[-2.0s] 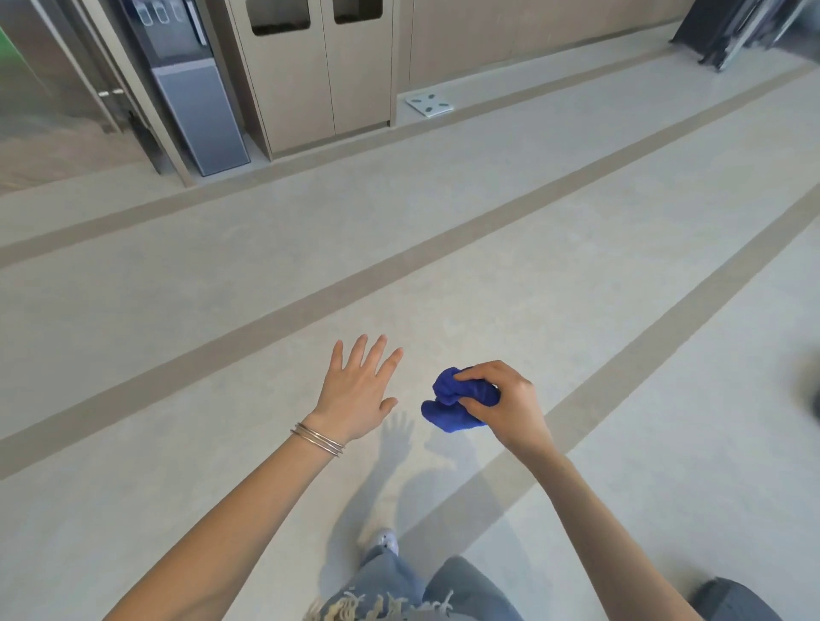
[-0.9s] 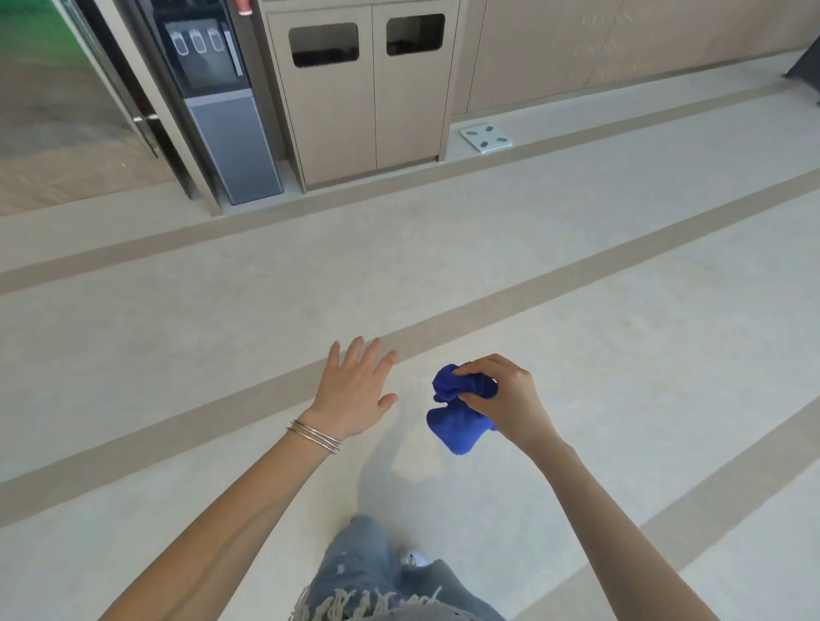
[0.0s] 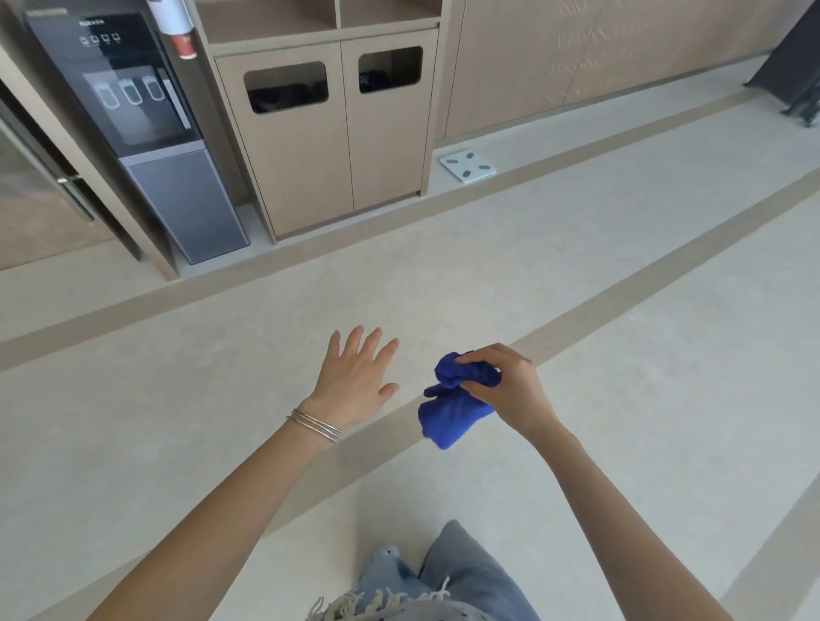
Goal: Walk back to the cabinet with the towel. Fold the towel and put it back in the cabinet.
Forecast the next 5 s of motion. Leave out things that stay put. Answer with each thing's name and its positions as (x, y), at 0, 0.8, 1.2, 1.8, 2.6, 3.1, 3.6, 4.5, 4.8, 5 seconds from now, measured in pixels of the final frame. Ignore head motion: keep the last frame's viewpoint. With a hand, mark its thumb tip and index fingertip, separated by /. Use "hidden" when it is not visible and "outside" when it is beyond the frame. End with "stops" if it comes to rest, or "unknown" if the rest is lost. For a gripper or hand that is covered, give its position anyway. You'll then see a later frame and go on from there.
blue towel: (454, 403) (445, 202) (438, 194) (366, 92) (329, 38) (299, 18) outside (288, 24) (285, 13) (286, 17)
left hand: (397, 378)/(393, 331) (410, 211)/(405, 183) (391, 177)/(384, 155) (340, 101)/(336, 83) (312, 57)/(302, 39) (279, 32)/(269, 18) (263, 10)/outside (278, 20)/(273, 7) (289, 28)/(290, 19) (283, 27)/(283, 24)
right hand: (473, 386)/(460, 364) (456, 198)/(447, 184) (433, 166)/(426, 154) (375, 87)/(366, 75) (334, 34)/(327, 25) outside outside outside (303, 26)/(299, 26) (304, 29)/(301, 28)

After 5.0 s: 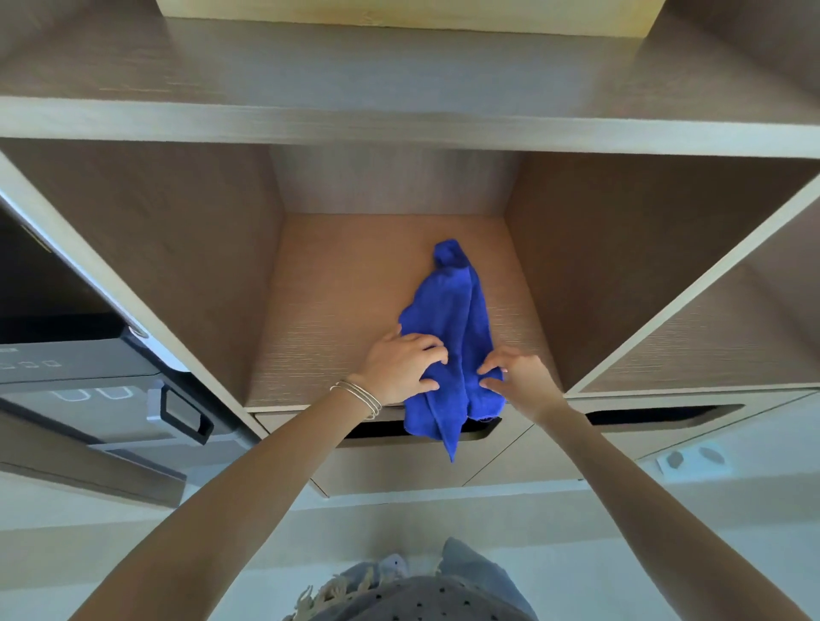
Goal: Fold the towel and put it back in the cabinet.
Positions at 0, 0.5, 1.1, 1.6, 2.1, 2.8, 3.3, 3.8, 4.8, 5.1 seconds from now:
blue towel: (455, 343) (437, 347) (427, 337) (421, 342) (417, 321) (418, 315) (424, 321) (415, 324) (449, 357) (457, 362)
left hand: (435, 377)/(441, 357) (367, 337)/(369, 337) (383, 391)/(386, 351) (357, 393)/(374, 380) (336, 342)/(338, 333) (352, 337)/(350, 336) (333, 326)/(357, 320) (348, 366)/(352, 337) (401, 424)/(405, 413) (496, 442)/(469, 392)
right hand: (485, 383)/(480, 375) (507, 377)/(495, 377) (461, 393)/(459, 377) (474, 399)/(469, 388) (484, 338)/(470, 333) (467, 353)/(463, 340) (492, 333)/(488, 329) (468, 357)/(463, 354) (511, 369)/(517, 363) (511, 362)/(510, 357)

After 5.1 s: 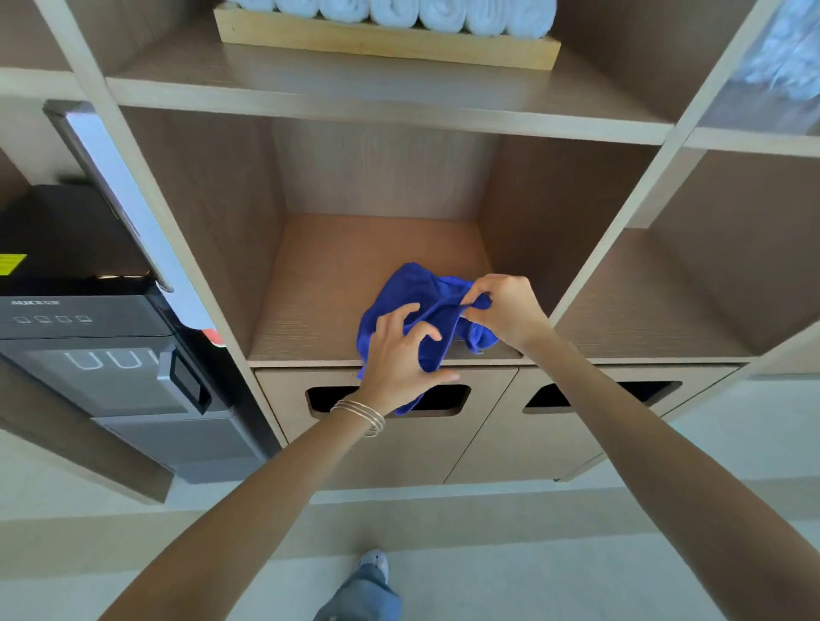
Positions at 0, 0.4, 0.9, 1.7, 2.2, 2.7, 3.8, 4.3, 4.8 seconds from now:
blue towel: (425, 314) (427, 309) (429, 309) (434, 313) (437, 320) (444, 380) (411, 329) (408, 323) (408, 321)
left hand: (456, 378)/(435, 340) (422, 336)/(422, 333) (429, 338)/(427, 343) (424, 358)/(422, 359) (405, 332)/(407, 333) (395, 403)/(385, 390) (348, 285)/(344, 283) (352, 261)/(348, 263) (357, 273)/(358, 257)
right hand: (468, 313)/(467, 309) (474, 291)/(472, 286) (478, 305)/(479, 297) (482, 321)/(484, 316) (506, 320)/(505, 319) (528, 360)/(527, 362) (481, 275)/(480, 273) (467, 261)/(465, 264) (449, 283)/(447, 275)

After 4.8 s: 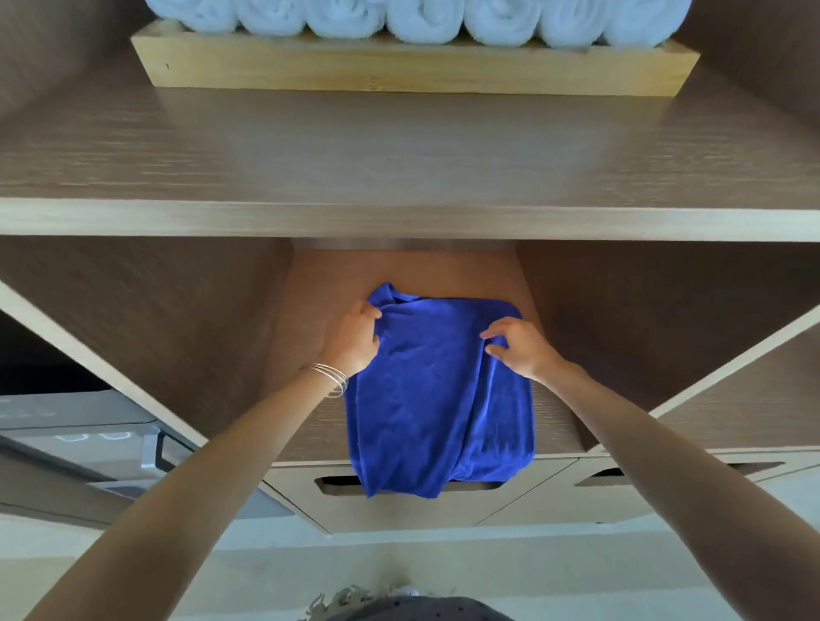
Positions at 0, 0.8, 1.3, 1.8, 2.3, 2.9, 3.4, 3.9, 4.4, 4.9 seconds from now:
blue towel: (437, 391) (436, 392) (441, 382) (443, 377) (438, 349) (438, 356) (433, 366) (430, 371) (426, 357) (427, 395)
left hand: (375, 332)/(376, 309) (374, 304)/(372, 295) (360, 277)/(355, 276) (414, 405)/(407, 339) (388, 418)/(387, 400) (366, 429)/(369, 406) (357, 427)/(357, 430) (368, 318)/(370, 320) (401, 374)/(393, 332) (387, 420)/(390, 375)
right hand: (488, 344)/(484, 331) (492, 368)/(484, 335) (498, 351)/(486, 316) (495, 368)/(490, 337) (485, 425)/(491, 415) (520, 444)/(515, 422) (524, 430)/(501, 428) (520, 332)/(503, 326) (472, 380)/(471, 347) (505, 400)/(487, 384)

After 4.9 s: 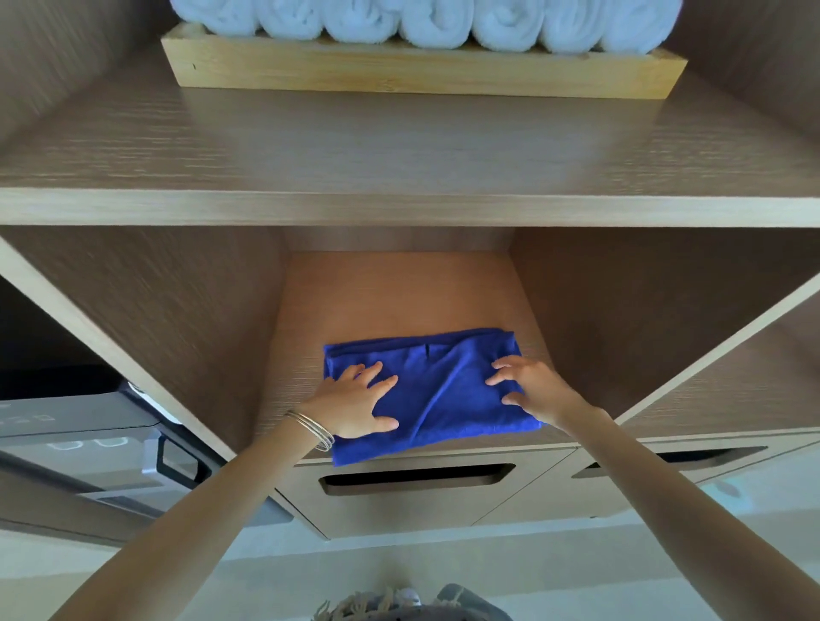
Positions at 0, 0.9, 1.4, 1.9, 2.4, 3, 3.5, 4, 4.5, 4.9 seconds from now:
blue towel: (429, 391) (416, 386) (430, 384) (432, 383) (429, 380) (439, 380) (448, 381) (474, 413) (464, 372) (461, 372)
left hand: (392, 416)/(392, 372) (355, 341)/(352, 344) (423, 367)/(436, 335) (430, 374)/(428, 331) (412, 420)/(400, 361) (379, 389)/(383, 370) (375, 470)/(391, 428) (464, 463)/(467, 466) (439, 330)/(436, 312) (427, 408)/(445, 372)
right hand: (505, 394)/(487, 379) (430, 315)/(434, 320) (507, 347)/(517, 354) (535, 373)/(532, 374) (554, 369)/(544, 363) (539, 368)/(507, 341) (403, 490)/(425, 432) (498, 538)/(514, 495) (512, 334)/(512, 318) (493, 407)/(483, 380)

